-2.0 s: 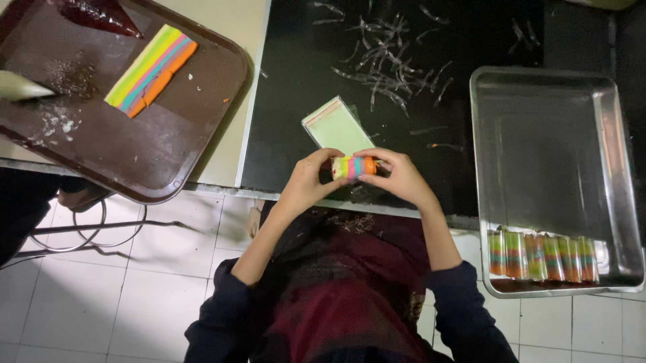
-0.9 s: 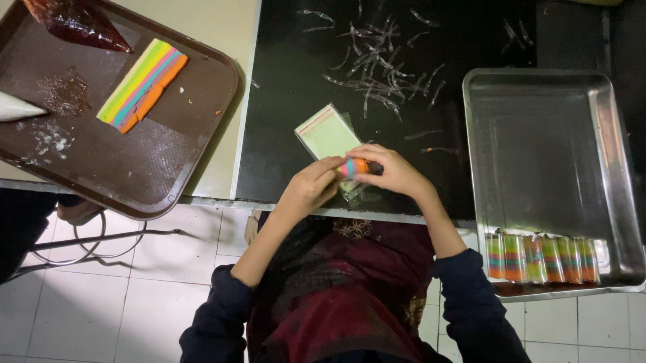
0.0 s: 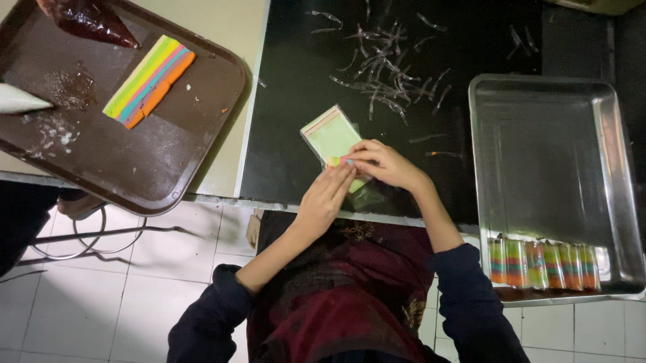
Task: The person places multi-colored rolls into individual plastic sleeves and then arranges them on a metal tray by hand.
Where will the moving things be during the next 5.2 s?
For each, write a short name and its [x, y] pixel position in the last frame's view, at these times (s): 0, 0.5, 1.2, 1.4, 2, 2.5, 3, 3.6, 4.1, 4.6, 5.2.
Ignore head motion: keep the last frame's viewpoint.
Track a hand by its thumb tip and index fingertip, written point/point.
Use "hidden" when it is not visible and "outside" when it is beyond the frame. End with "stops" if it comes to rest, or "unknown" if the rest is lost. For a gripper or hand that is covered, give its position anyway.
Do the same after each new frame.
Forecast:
rainbow cake roll: [345, 163] [348, 159] [345, 158] [345, 155] [345, 151] [346, 147] [350, 138] [350, 115] [375, 177] [378, 195] [377, 196]
clear plastic sleeve: [345, 163] [348, 159] [345, 157] [345, 154] [345, 150] [346, 147] [350, 138] [350, 115] [374, 179] [378, 196] [376, 198]
left hand: [347, 186]/[357, 169] [344, 162]/[350, 153] [339, 168]/[341, 149] [340, 166]/[342, 146] [340, 164]/[338, 143] [340, 155]/[336, 136] [343, 145]/[341, 133] [346, 130]/[344, 110] [366, 175]/[388, 170] [365, 189]/[388, 184] [379, 208]/[383, 183]
right hand: [355, 167]/[346, 159] [351, 170]/[350, 146] [349, 168]/[349, 150] [349, 164]/[347, 145] [350, 161]/[344, 144] [349, 161]/[349, 138] [382, 119]/[374, 109] [404, 152]/[398, 138] [412, 169]/[396, 149] [416, 188]/[396, 169] [405, 198]/[391, 171]

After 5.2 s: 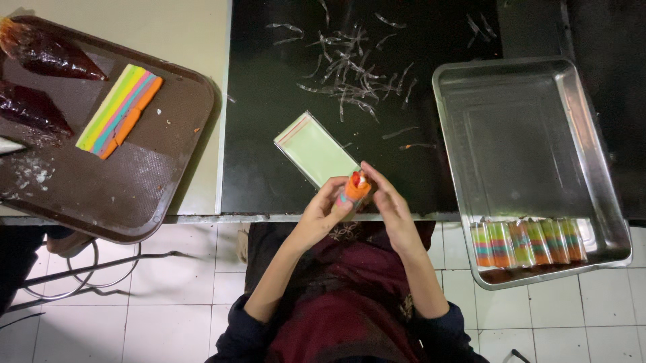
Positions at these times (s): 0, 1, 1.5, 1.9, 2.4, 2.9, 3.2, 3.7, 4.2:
rainbow cake roll: [351, 193] [372, 199] [368, 197] [360, 199] [359, 200] [347, 195] [352, 196] stops
clear plastic sleeve: [350, 195] [371, 200] [367, 198] [359, 200] [359, 200] [347, 195] [352, 196] stops
left hand: [354, 204]/[356, 179] [384, 209]/[374, 185] [375, 205]/[366, 188] [360, 208]/[353, 195] [369, 210]/[360, 188] [350, 201]/[346, 184] [353, 202]/[350, 186] stops
right hand: [376, 190]/[362, 166] [395, 210]/[394, 178] [402, 200]/[380, 181] [402, 195]/[377, 192] [422, 194]/[394, 186] outside outside outside outside

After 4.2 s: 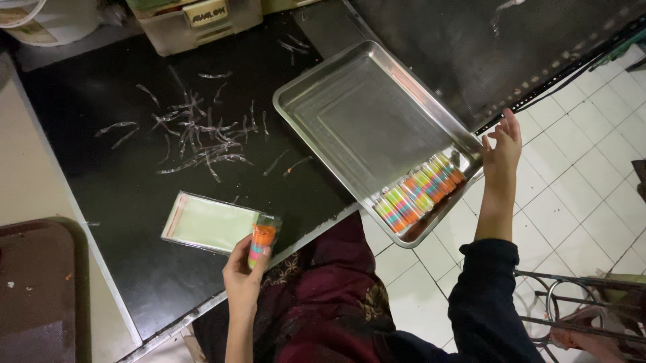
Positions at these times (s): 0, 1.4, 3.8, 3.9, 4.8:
rainbow cake roll: [261, 246] [460, 159] [415, 162] stops
clear plastic sleeve: [261, 246] [460, 159] [414, 162] stops
left hand: [266, 250]/[258, 236] [452, 163]/[468, 151] outside outside/[243, 360] [181, 249]/[181, 239]
right hand: [491, 138]/[506, 111] [493, 240]/[506, 233] [361, 302]/[342, 299] [363, 306]/[343, 301] [243, 246]/[228, 228]

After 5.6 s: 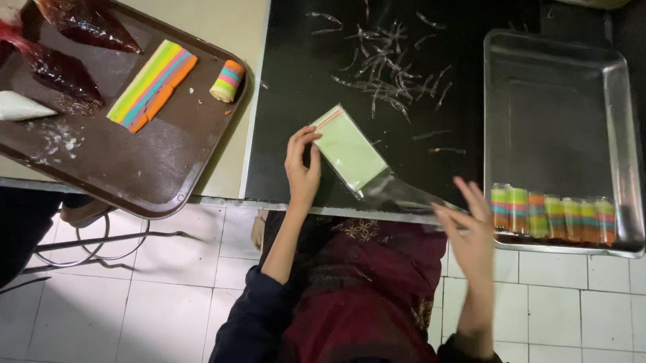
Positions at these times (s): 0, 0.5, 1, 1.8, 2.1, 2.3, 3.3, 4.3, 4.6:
clear plastic sleeve: [406, 198] [367, 182] [358, 179] [379, 212] [375, 212] [375, 215] [378, 207] [364, 167] [365, 161]
clear plastic sleeve: [412, 201] [378, 192] [416, 175] [430, 162] stops
thin clear adhesive backing strip: hidden hidden hidden hidden hidden hidden [379, 181] [552, 52] hidden
left hand: [315, 146]/[321, 138] [369, 178]/[377, 177] [359, 177]/[368, 180] [375, 197]/[372, 178] [361, 193]/[369, 178] [357, 200]/[365, 185] [365, 199]/[376, 173] [341, 147]/[336, 125] [348, 142]/[351, 116]
right hand: [435, 212]/[432, 205] [389, 218]/[403, 189] [425, 174]/[427, 166] [373, 182]/[367, 174] [370, 182]/[367, 178] [367, 184]/[368, 183] [384, 185]/[384, 180] [578, 2]/outside [432, 13]/[430, 10]

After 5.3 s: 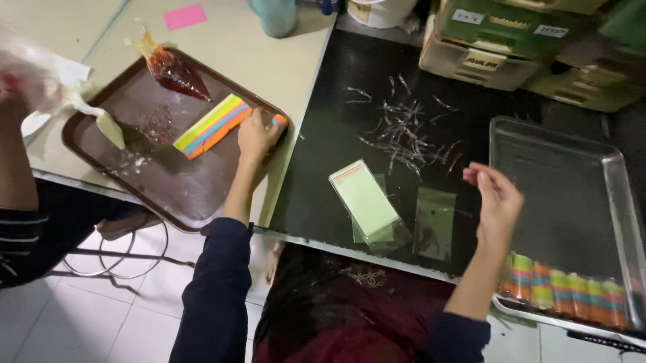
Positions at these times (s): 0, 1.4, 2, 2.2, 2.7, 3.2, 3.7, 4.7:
rainbow cake roll: [275, 126] [373, 197] [373, 202] [374, 203] [369, 203] [376, 221] [375, 222] [378, 214]
clear plastic sleeve: [371, 212] [371, 212] [371, 212] [371, 212] [371, 212] [371, 212] [371, 212] [383, 197]
left hand: [281, 123]/[266, 113] [358, 207]/[357, 194] [348, 196]/[366, 189] [354, 201]/[367, 193] [374, 208]/[353, 187] [362, 238]/[354, 205] [367, 240]/[366, 229] [364, 218]/[364, 217]
right hand: [480, 171]/[474, 163] [367, 208]/[377, 190] [361, 208]/[371, 199] [372, 206]/[375, 200] [366, 226]/[379, 195] [383, 233]/[380, 211] [380, 231]/[382, 214] [380, 222]/[374, 211]

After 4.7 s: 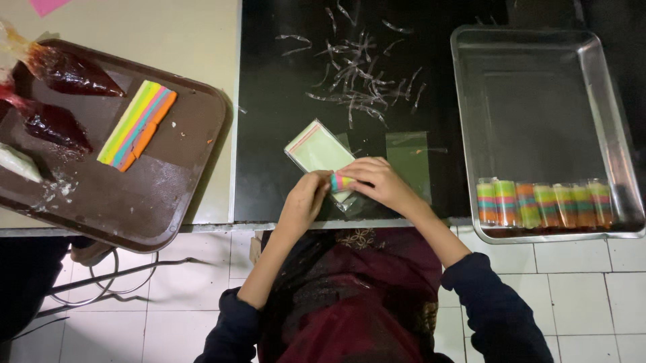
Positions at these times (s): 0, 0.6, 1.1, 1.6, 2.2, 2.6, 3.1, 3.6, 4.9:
rainbow cake roll: [341, 182] [337, 177] [341, 175] [337, 167] [334, 160] [332, 156] [331, 141] [331, 141] [490, 146]
clear plastic sleeve: [335, 167] [334, 166] [334, 162] [332, 155] [328, 151] [328, 149] [330, 137] [331, 139] [490, 146]
left hand: [329, 188]/[328, 187] [324, 175]/[325, 168] [340, 181]/[340, 165] [334, 180]/[332, 162] [330, 171]/[326, 157] [327, 155]/[321, 151] [319, 126]/[310, 117] [321, 136]/[315, 118] [340, 183]/[347, 178]
right hand: [347, 186]/[339, 176] [344, 172]/[337, 171] [342, 162]/[337, 156] [339, 176]/[333, 153] [339, 166]/[333, 153] [339, 152]/[334, 141] [338, 131]/[333, 122] [336, 146]/[335, 128] [435, 178]/[449, 164]

